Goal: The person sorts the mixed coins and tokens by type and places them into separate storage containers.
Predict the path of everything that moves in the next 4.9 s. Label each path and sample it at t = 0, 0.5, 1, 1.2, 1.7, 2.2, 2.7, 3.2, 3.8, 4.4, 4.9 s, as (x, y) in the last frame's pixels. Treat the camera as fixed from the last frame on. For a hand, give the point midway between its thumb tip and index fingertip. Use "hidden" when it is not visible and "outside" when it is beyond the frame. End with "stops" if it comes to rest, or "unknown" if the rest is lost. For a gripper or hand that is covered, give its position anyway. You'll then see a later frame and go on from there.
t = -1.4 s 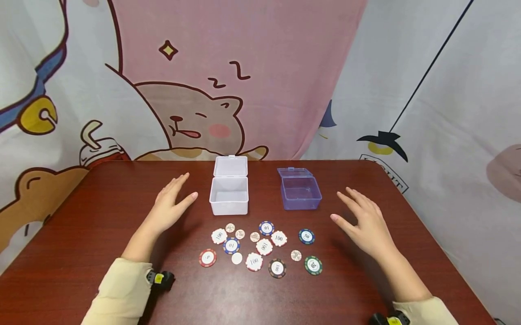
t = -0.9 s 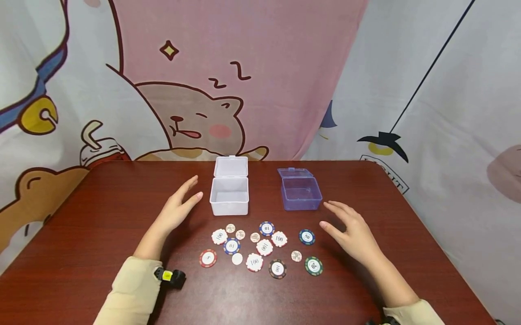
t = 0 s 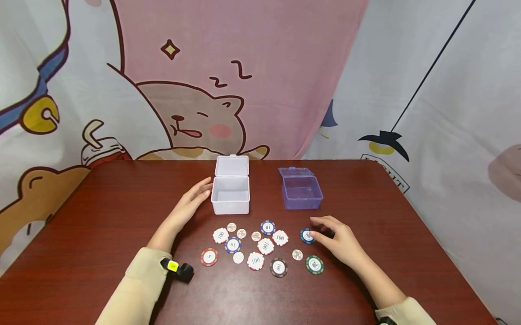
teal-blue poker chip: (308, 236) (308, 236) (307, 235) (308, 236) (308, 235) (303, 232) (292, 226) (281, 218) (268, 209) (258, 198) (247, 188)
right hand: (316, 227) (314, 233) (312, 236) (312, 238) (313, 238) (307, 234) (296, 228) (285, 220) (272, 210) (262, 200) (251, 190)

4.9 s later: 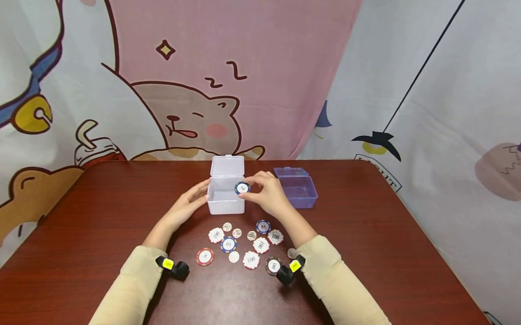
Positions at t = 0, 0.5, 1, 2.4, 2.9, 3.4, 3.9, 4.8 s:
teal-blue poker chip: (243, 188) (236, 186) (233, 185) (234, 196) stops
right hand: (246, 189) (240, 186) (237, 186) (245, 190) (252, 204) (259, 215) (266, 223) (266, 228)

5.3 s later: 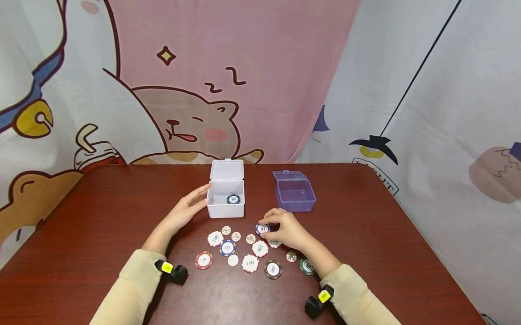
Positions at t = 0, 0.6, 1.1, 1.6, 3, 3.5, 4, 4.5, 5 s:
blue 10 poker chip: (263, 228) (259, 222) (256, 214) (247, 204) (235, 190) (234, 192) (236, 202) stops
right hand: (265, 230) (263, 225) (259, 215) (250, 205) (237, 191) (237, 192) (238, 191) (245, 195) (252, 208)

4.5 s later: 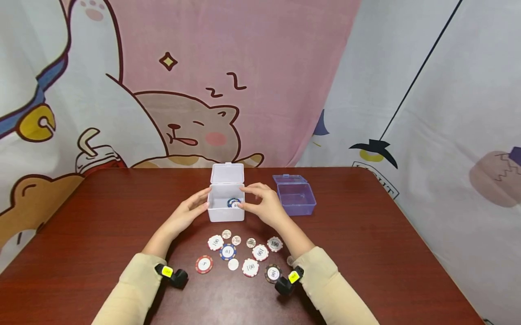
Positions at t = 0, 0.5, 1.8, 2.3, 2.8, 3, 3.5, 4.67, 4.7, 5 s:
white 100 poker chip: (274, 244) (274, 244) (274, 244) (274, 244) (274, 245) (274, 245) (276, 242) (257, 222) (256, 221) (250, 213)
right hand: (245, 198) (252, 211) (273, 241) (277, 246) (277, 247) (277, 247) (278, 244) (259, 223) (258, 222) (252, 214)

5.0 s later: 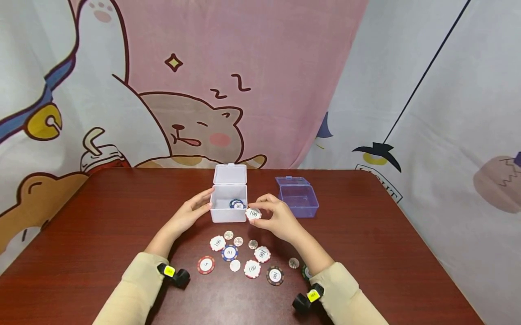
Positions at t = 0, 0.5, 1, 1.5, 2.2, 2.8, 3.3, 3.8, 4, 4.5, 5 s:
white 100 poker chip: (253, 214) (245, 202) (239, 194) (237, 194) (239, 204) stops
right hand: (254, 215) (246, 203) (241, 195) (238, 195) (240, 195) (242, 200) (237, 212) (227, 226) (223, 231) (219, 241) (219, 244)

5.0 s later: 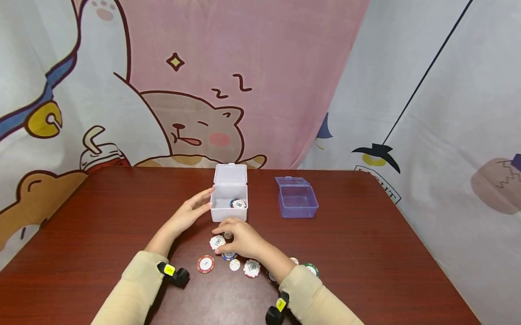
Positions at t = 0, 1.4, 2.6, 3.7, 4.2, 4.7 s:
white 100 poker chip: (217, 242) (218, 238) (226, 213) (233, 195) (236, 195) (236, 203)
right hand: (219, 243) (220, 241) (227, 216) (235, 196) (238, 195) (239, 194)

